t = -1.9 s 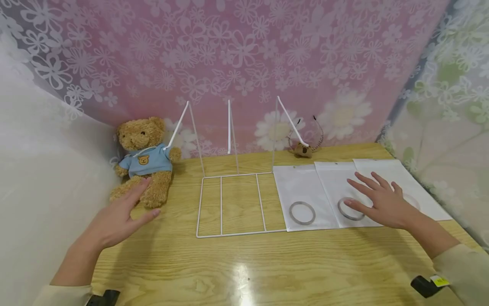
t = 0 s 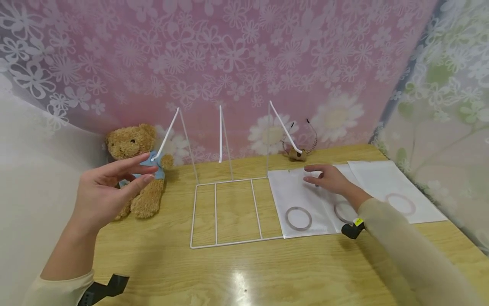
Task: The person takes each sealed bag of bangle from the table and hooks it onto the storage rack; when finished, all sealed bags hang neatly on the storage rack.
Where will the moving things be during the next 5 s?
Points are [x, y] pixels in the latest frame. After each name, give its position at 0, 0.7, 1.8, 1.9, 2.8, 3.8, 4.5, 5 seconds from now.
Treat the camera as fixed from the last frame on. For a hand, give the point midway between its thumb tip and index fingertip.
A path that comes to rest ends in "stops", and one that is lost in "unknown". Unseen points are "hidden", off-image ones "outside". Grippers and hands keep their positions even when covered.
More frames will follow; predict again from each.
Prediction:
translucent sealed bag with dark bangle: [299, 202] [299, 202] [299, 201] [299, 201] [297, 201] [298, 201] [312, 198] [312, 201]
right hand: [308, 173] [304, 171] [303, 170] [304, 169] [302, 166] [313, 162] [339, 162] [343, 165]

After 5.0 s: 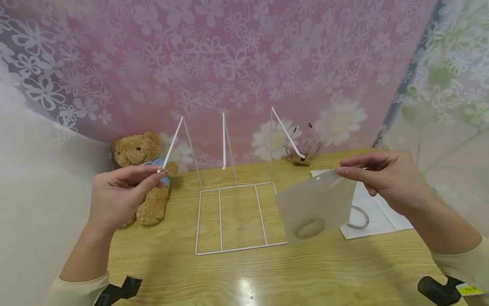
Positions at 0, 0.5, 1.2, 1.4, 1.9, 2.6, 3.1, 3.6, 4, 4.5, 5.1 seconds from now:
translucent sealed bag with dark bangle: [316, 207] [304, 212] [268, 215] [253, 213] [224, 213] [192, 217] [186, 210] [177, 201] [189, 194] [192, 192] [194, 187]
left hand: [166, 174] [166, 174] [167, 174] [167, 174] [163, 173] [159, 170] [146, 167] [143, 164] [150, 177] [153, 182] [156, 184]
right hand: [346, 170] [328, 173] [277, 172] [262, 173] [231, 169] [197, 167] [186, 159] [175, 157] [175, 148] [179, 148] [180, 148]

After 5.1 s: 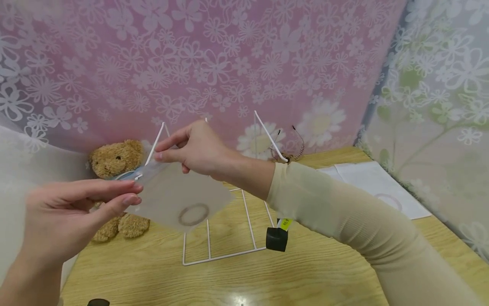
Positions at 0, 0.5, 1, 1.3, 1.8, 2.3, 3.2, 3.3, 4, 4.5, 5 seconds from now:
translucent sealed bag with dark bangle: [177, 196] [171, 197] [169, 183] [173, 178] [176, 170] [175, 169] [177, 159] stops
left hand: [134, 196] [154, 201] [161, 215] [165, 231] [173, 235] [184, 244] [198, 250] stops
right hand: [161, 156] [171, 158] [173, 148] [176, 143] [179, 138] [181, 133] [182, 125] [183, 124] [174, 114] [174, 133] [183, 158]

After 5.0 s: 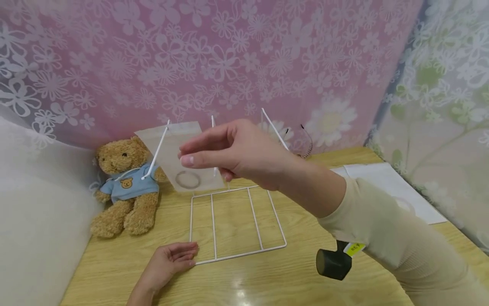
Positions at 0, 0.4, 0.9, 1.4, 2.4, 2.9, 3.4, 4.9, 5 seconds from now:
right hand: [189, 158] [204, 188] [237, 238] [260, 244] [295, 212] [307, 198] [315, 188] [336, 170] [336, 170]

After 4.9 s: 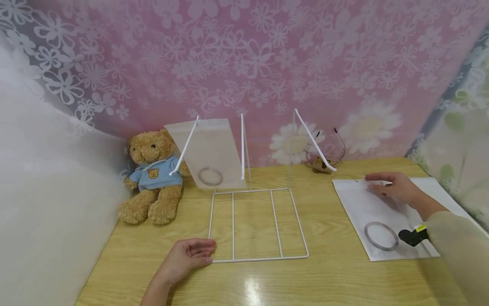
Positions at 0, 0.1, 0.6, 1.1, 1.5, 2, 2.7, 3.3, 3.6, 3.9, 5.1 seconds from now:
translucent sealed bag with gray bangle: [376, 217] [376, 217] [376, 217] [376, 214] [373, 212] [373, 210] [373, 199] [380, 185] [389, 195] [387, 203] [337, 236]
right hand: [369, 181] [369, 181] [370, 182] [370, 180] [373, 178] [380, 173] [402, 163] [422, 155] [425, 156] [422, 163] [377, 195]

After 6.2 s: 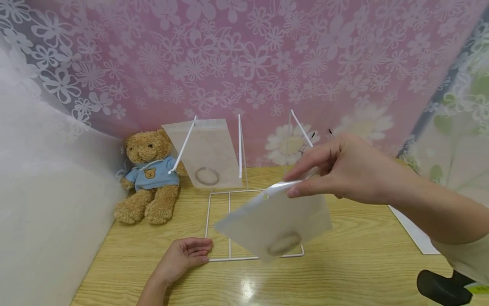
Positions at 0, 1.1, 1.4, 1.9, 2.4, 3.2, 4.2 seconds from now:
translucent sealed bag with gray bangle: [277, 218] [260, 198] [258, 195] [252, 185] [247, 175] [245, 158] [246, 154]
right hand: [292, 189] [265, 172] [263, 169] [262, 158] [260, 145] [259, 128] [263, 119]

